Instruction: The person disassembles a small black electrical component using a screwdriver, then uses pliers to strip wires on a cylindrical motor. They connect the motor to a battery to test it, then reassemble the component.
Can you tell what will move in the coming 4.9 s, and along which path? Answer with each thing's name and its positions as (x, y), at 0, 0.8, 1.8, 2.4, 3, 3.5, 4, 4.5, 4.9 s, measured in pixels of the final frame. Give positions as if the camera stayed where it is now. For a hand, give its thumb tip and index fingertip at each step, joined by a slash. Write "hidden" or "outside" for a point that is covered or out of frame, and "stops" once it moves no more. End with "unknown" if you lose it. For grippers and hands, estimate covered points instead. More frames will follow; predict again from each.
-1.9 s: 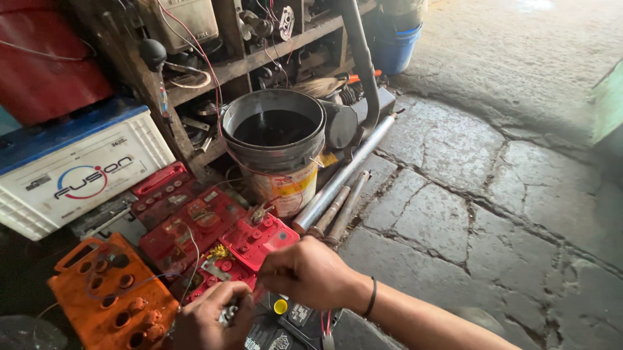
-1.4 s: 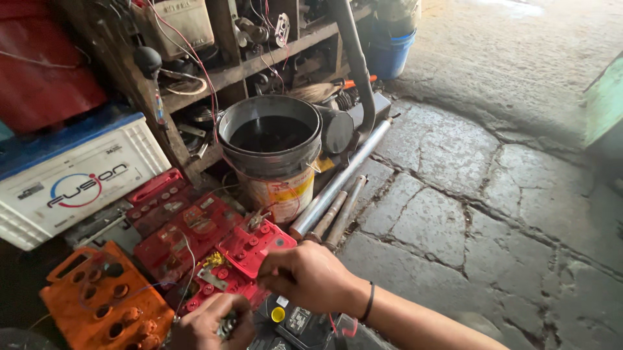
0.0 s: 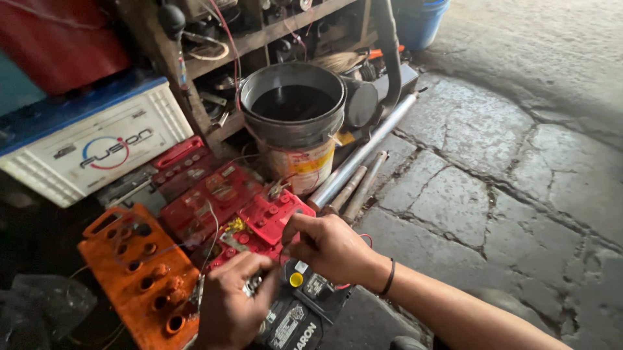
small cylindrical metal motor: (252, 287) (245, 282) (238, 273) (227, 276) (262, 296) (251, 284) (253, 287) (252, 288) (242, 302)
left hand: (274, 267)/(268, 266) (271, 261)/(269, 259) (252, 255)/(248, 256) (250, 260)/(250, 259) (241, 262)/(251, 262) (236, 247)/(253, 250) (241, 251)/(255, 249) (250, 258)/(252, 251) (248, 269)/(240, 265)
right hand: (291, 254)/(290, 247) (288, 265)/(291, 255) (290, 256)/(288, 247) (283, 247)/(274, 235) (291, 239)/(286, 232) (292, 253)/(288, 231) (290, 255)/(288, 234) (290, 254)/(287, 240) (295, 255)/(291, 252)

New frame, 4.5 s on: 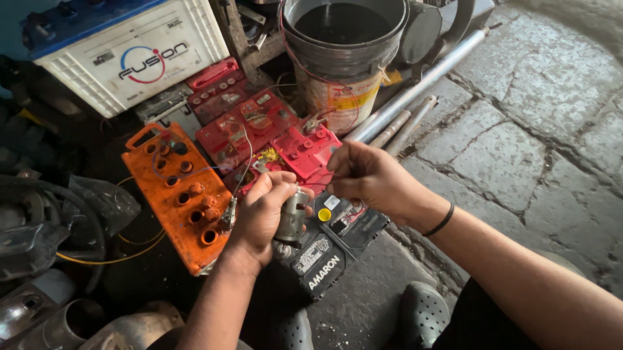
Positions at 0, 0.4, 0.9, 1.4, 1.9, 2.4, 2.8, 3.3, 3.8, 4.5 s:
small cylindrical metal motor: (291, 215) (279, 227) (263, 260) (263, 263) (263, 263) (265, 263) (264, 262) (265, 261) (265, 262) (271, 257)
small black component with red wires: (339, 225) (339, 238) (358, 238) (360, 238) (359, 239) (358, 244) (353, 245) (354, 243) (354, 244) (363, 240)
left hand: (291, 185)/(293, 179) (286, 197)/(279, 193) (275, 237)/(278, 246) (272, 240)/(276, 253) (273, 240)/(276, 251) (276, 241)/(276, 248) (275, 241)/(276, 248) (276, 240)/(277, 248) (276, 240)/(277, 248) (280, 232)/(279, 234)
right hand: (332, 187)/(331, 172) (333, 191)/(330, 187) (346, 193)/(345, 194) (349, 185)/(351, 188) (361, 191)/(363, 193) (355, 187)/(352, 188) (355, 189)/(352, 189) (349, 182)/(348, 181) (348, 183)/(345, 184) (347, 198)/(341, 197)

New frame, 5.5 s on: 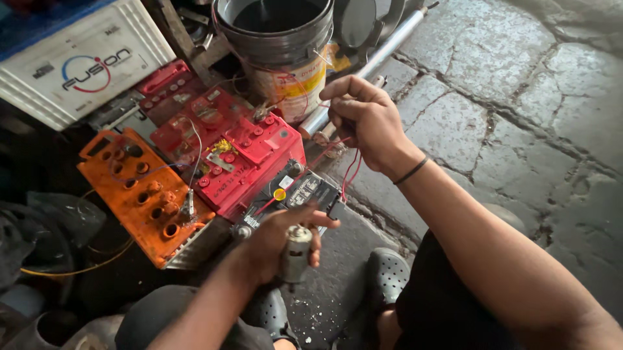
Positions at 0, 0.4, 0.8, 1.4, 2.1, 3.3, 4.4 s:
small cylindrical metal motor: (296, 255) (307, 249) (297, 243) (277, 201) (253, 185) (242, 195) (249, 198)
small black component with red wires: (336, 209) (323, 201) (306, 197) (282, 173) (274, 163) (277, 176) (275, 185)
left hand: (311, 205)/(330, 226) (318, 209)/(331, 220) (306, 206)/(309, 213) (283, 177)/(284, 188) (274, 172)/(268, 169) (272, 184)/(274, 169) (263, 189)/(274, 176)
right hand: (337, 100)/(328, 97) (318, 107)/(309, 105) (312, 111)/(304, 111) (305, 115)/(303, 114) (295, 171)/(277, 151) (291, 176)/(282, 192) (290, 190)/(286, 205)

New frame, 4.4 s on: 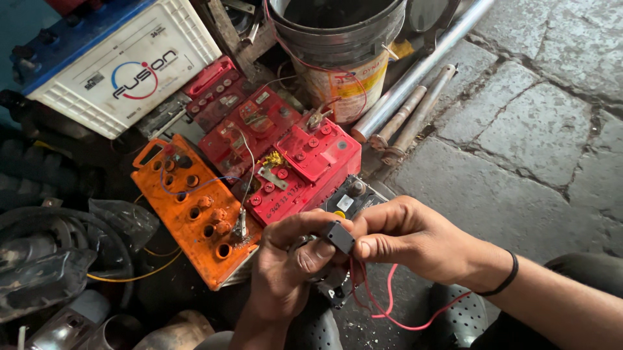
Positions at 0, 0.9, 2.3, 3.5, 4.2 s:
small cylindrical metal motor: (310, 255) (309, 250) (314, 249) hidden (324, 268)
small black component with red wires: (340, 237) (335, 221) (345, 223) hidden hidden
left hand: (328, 247)/(339, 226) (332, 234)/(329, 223) (346, 227)/(340, 223) outside (333, 237)/(334, 236)
right hand: (360, 247)/(351, 259) (354, 239)/(344, 237) (359, 237)/(356, 213) outside outside

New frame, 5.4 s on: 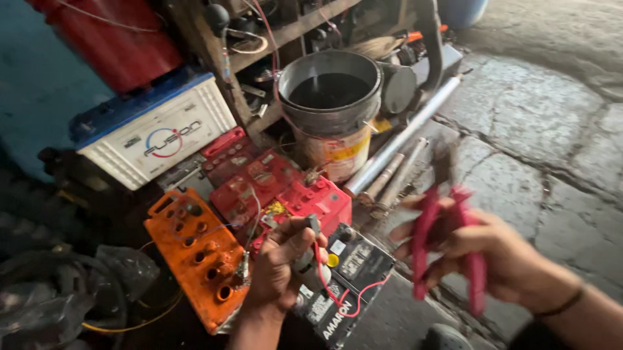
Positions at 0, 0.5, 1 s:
pliers with pink-red handles: (448, 228) (383, 252) (378, 252)
right hand: (453, 247)/(413, 209) (387, 291)/(369, 270) (384, 287)/(360, 274)

